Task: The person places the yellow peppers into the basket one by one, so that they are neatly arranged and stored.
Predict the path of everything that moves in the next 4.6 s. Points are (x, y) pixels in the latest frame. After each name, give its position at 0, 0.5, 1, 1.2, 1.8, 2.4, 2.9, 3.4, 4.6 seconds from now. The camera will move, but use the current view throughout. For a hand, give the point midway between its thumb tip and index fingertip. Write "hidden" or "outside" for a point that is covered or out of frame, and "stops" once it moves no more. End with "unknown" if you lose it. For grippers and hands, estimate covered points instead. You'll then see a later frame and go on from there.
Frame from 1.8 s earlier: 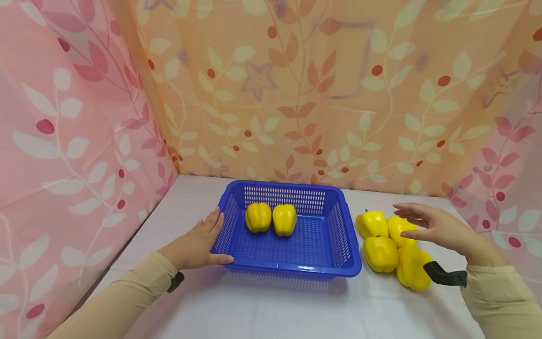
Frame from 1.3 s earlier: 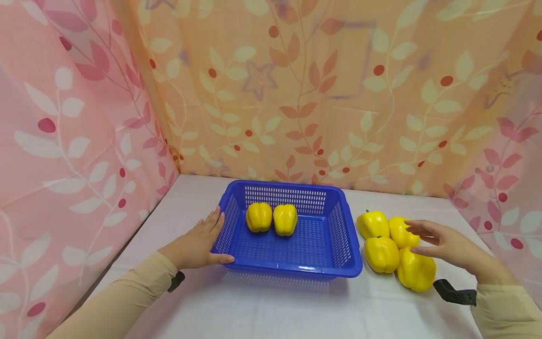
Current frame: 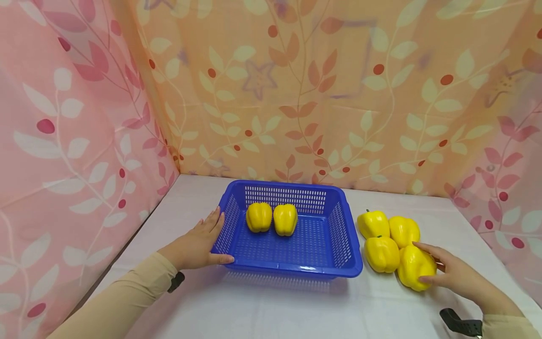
yellow bell pepper: (416, 267) (416, 268) (416, 267) (416, 267) (419, 260) (423, 247) (405, 229) (380, 213) (333, 200)
right hand: (417, 264) (416, 267) (415, 266) (415, 266) (422, 262) (427, 246) (410, 230) (383, 211) (333, 200)

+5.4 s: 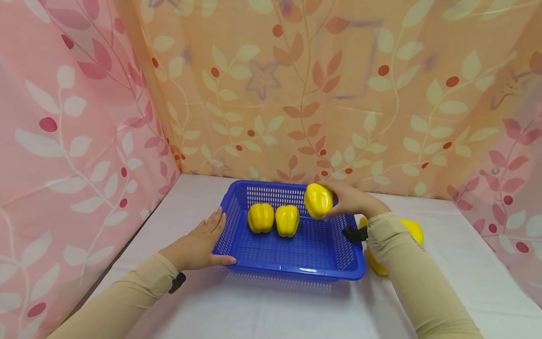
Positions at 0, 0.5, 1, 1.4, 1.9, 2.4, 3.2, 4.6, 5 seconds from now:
yellow bell pepper: (318, 201) (316, 205) (314, 209) (312, 213) (310, 215) (309, 220) (311, 220) (315, 223) (315, 223)
right hand: (318, 200) (314, 206) (314, 209) (312, 212) (310, 214) (309, 219) (310, 218) (316, 200) (321, 197)

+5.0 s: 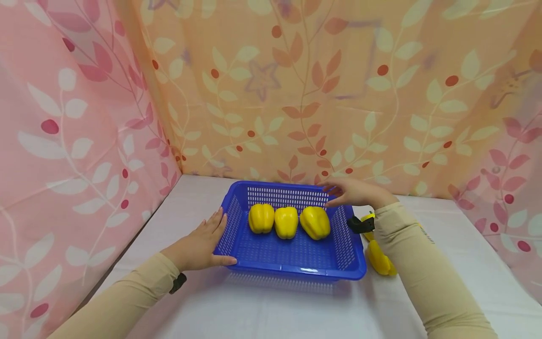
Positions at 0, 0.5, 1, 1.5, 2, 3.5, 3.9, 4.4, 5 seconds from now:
yellow bell pepper: (381, 259) (381, 259) (381, 259) (381, 259) (381, 259) (385, 259) (385, 259) (385, 259) (390, 252)
right hand: (321, 197) (334, 196) (357, 200) (379, 212) (391, 233) (387, 258) (386, 258) (387, 257) (392, 251)

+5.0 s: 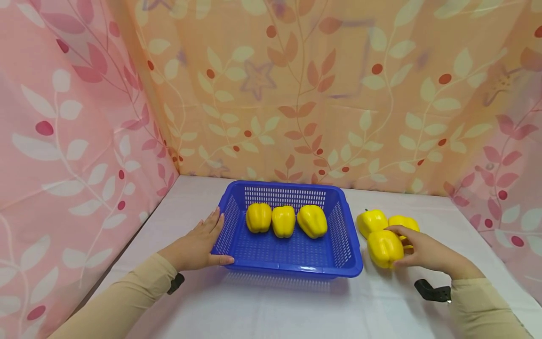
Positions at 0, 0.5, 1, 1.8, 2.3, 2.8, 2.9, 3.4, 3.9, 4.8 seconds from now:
yellow bell pepper: (385, 249) (389, 229) (381, 210) (335, 203) (310, 208) (287, 215) (284, 215) (271, 221) (265, 230) (263, 242)
right hand: (389, 248) (392, 230) (385, 209) (336, 203) (311, 208) (288, 214) (284, 216) (272, 221) (266, 231) (263, 241)

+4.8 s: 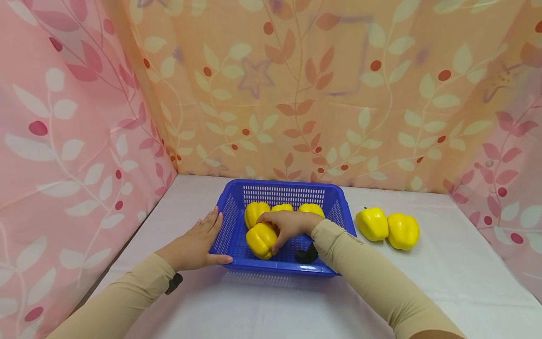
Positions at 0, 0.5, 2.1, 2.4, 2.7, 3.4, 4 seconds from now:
right hand: (262, 241) (260, 243) (261, 237) (261, 229) (265, 223) (297, 206) (330, 200)

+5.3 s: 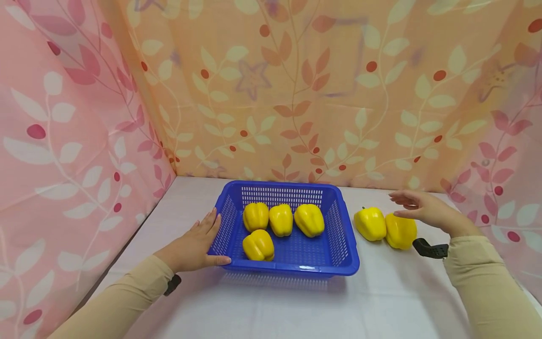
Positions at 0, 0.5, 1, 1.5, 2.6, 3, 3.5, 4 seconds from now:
yellow bell pepper: (401, 232) (401, 232) (401, 232) (401, 232) (400, 226) (401, 219) (394, 206) (371, 195)
right hand: (392, 206) (398, 214) (399, 223) (400, 228) (402, 225) (404, 218) (397, 206) (373, 194)

